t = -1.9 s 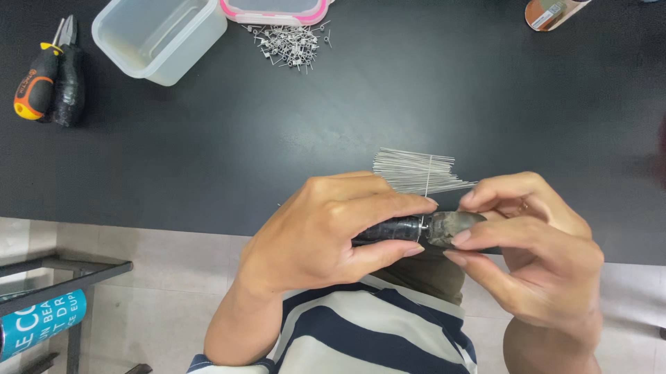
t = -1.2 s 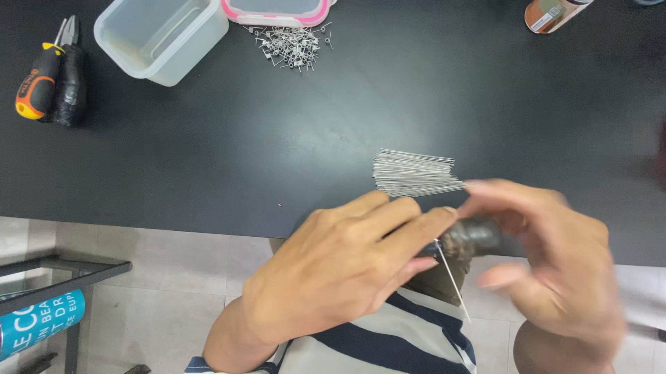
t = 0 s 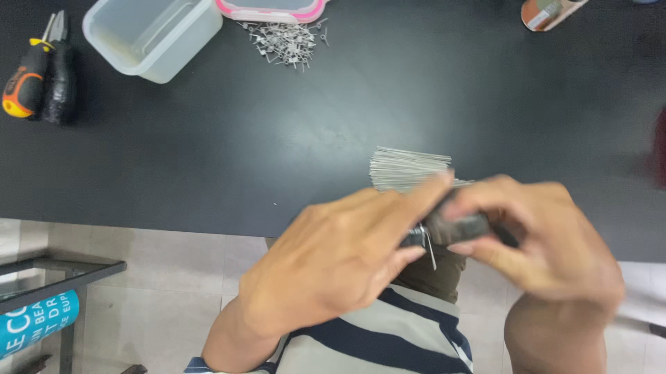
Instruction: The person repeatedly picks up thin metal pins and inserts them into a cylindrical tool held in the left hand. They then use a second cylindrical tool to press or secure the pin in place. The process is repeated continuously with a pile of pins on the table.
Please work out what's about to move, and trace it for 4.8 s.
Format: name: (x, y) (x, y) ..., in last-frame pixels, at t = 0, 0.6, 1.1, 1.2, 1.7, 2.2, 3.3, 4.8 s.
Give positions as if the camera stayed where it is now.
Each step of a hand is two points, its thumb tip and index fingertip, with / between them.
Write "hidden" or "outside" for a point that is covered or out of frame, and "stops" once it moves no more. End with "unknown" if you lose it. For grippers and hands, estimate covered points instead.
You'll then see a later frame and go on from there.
black taped tool with metal rod tip: (412, 238) (405, 232) (380, 226) (377, 222) (338, 192) (300, 166) (381, 265) (385, 230)
gray-brown cylindrical tool with hole: (458, 226) (446, 226) (518, 186) (513, 185) (500, 188) (501, 192) (536, 219) (481, 228)
thin metal pin: (430, 246) (417, 228) (414, 221) (412, 219) (366, 186) hidden hidden hidden
thin metal pin: hidden hidden hidden hidden hidden hidden (441, 257) (430, 197)
left hand: (416, 255)/(439, 179) (404, 247)/(429, 170) (403, 241)/(411, 192) (401, 234)/(403, 205) (357, 202)/(361, 179) (325, 176)/(322, 99) (406, 294)/(446, 253) (418, 248)/(430, 209)
right hand: (458, 247)/(452, 217) (470, 208)/(492, 237) (472, 170)/(481, 159) (468, 165)/(475, 158) (448, 178)/(458, 156) (450, 171)/(449, 175) (469, 227)/(467, 226) (463, 251)/(494, 218)

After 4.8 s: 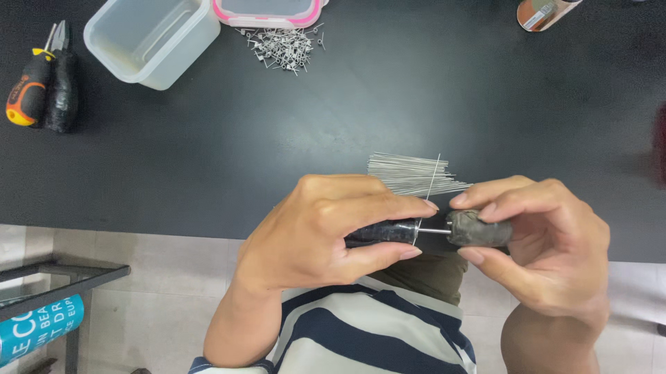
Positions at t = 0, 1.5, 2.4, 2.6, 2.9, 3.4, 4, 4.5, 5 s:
black taped tool with metal rod tip: (383, 232) (419, 243) (417, 243) (412, 239) (406, 238) (378, 225) (343, 196) (296, 176) (344, 222)
gray-brown cylindrical tool with hole: (480, 229) (463, 229) (463, 229) (459, 224) (450, 230) (524, 183) (502, 190) (506, 194) (586, 199)
thin metal pin: (428, 197) (435, 267) (429, 237) (429, 242) (422, 234) (410, 219) (373, 190) hidden hidden
left hand: (417, 249)/(428, 210) (418, 254)/(436, 208) (417, 256)/(452, 184) (418, 252)/(417, 216) (408, 245)/(438, 163) (404, 241)/(417, 178) (363, 206)/(367, 182) (324, 186)/(320, 109) (373, 239)/(398, 204)
right hand: (462, 251)/(492, 218) (480, 273)/(470, 198) (501, 208)/(493, 249) (459, 271)/(452, 198) (481, 219)/(496, 239) (477, 167)/(488, 162) (449, 184)/(458, 157) (453, 173)/(453, 175) (508, 191)/(516, 189)

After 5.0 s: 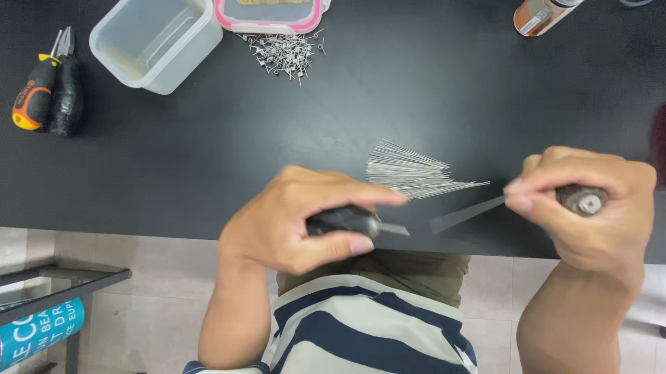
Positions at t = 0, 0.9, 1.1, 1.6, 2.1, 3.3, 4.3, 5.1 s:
black taped tool with metal rod tip: (342, 222) (376, 265) (378, 260) (386, 236) (394, 239) (417, 246) (417, 237) (373, 225)
gray-brown cylindrical tool with hole: (582, 199) (532, 217) (519, 206) (481, 236) (459, 240) (461, 235) (458, 231) (541, 180)
thin metal pin: (469, 213) (441, 252) (440, 235) (428, 203) (422, 199) (432, 258) (430, 233) (405, 218)
left hand: (371, 240)/(396, 205) (403, 294)/(435, 263) (409, 280)/(435, 250) (420, 251)/(427, 208) (423, 254)/(425, 216) (418, 259)/(440, 206) (410, 250)/(456, 174) (394, 231)/(398, 213)
right hand: (505, 192)/(513, 190) (466, 227)/(468, 226) (485, 244)/(483, 177) (457, 259)/(496, 231) (452, 259)/(488, 233) (452, 253)/(456, 220) (480, 204)/(506, 239) (490, 158)/(505, 164)

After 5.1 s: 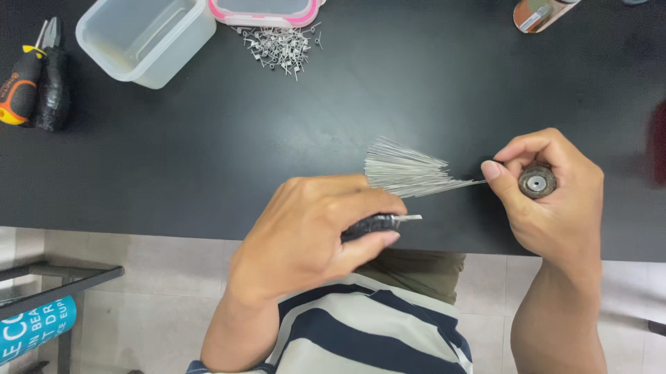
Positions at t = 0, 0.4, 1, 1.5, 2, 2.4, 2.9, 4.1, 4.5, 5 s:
black taped tool with metal rod tip: (369, 225) (310, 169) (221, 163) (220, 163) (220, 166) (220, 163) (219, 164) (414, 226) (397, 221) (396, 216)
gray-brown cylindrical tool with hole: (537, 181) (544, 183) (487, 223) (493, 186) (464, 185) (465, 183) (463, 186) (462, 231) (487, 207) (495, 182)
thin metal pin: (402, 218) (338, 159) hidden hidden hidden hidden hidden hidden hidden hidden
left hand: (391, 231)/(394, 213) (330, 182)/(330, 153) (242, 155)/(239, 135) (246, 155)/(242, 135) (246, 158)/(242, 136) (246, 156)/(242, 134) (245, 156)/(241, 143) (447, 236)/(447, 220) (430, 229)/(428, 214) (428, 225)/(428, 211)
right hand: (487, 158)/(502, 164) (498, 161)/(508, 163) (463, 216)/(477, 137) (457, 171)/(452, 146) (418, 173)/(428, 172) (412, 188)/(429, 156) (417, 181)/(429, 163) (429, 217)/(464, 134) (459, 188)/(483, 119) (463, 159)/(462, 137)

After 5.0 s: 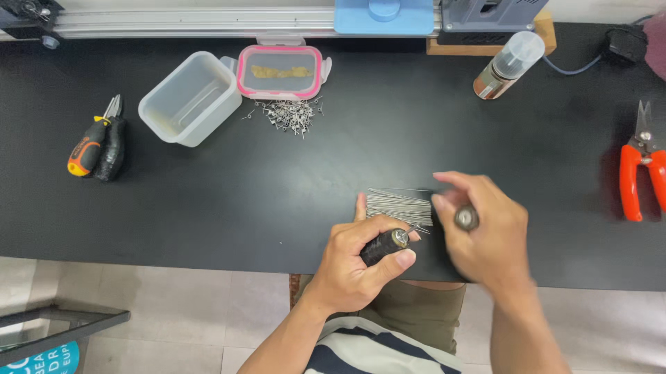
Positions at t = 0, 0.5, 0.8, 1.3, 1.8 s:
black taped tool with metal rod tip: (384, 245) (384, 247) (385, 246) (392, 250) (353, 244)
gray-brown cylindrical tool with hole: (466, 217) (450, 220) (452, 224) (452, 224) (459, 226)
left hand: (409, 252)/(411, 241) (409, 253)/(409, 239) (411, 252)/(410, 238) (419, 257)/(420, 239) (378, 246)/(378, 235)
right hand: (440, 198)/(437, 181) (415, 217)/(416, 207) (417, 215)/(417, 214) (417, 221)/(418, 209) (418, 225)/(422, 210)

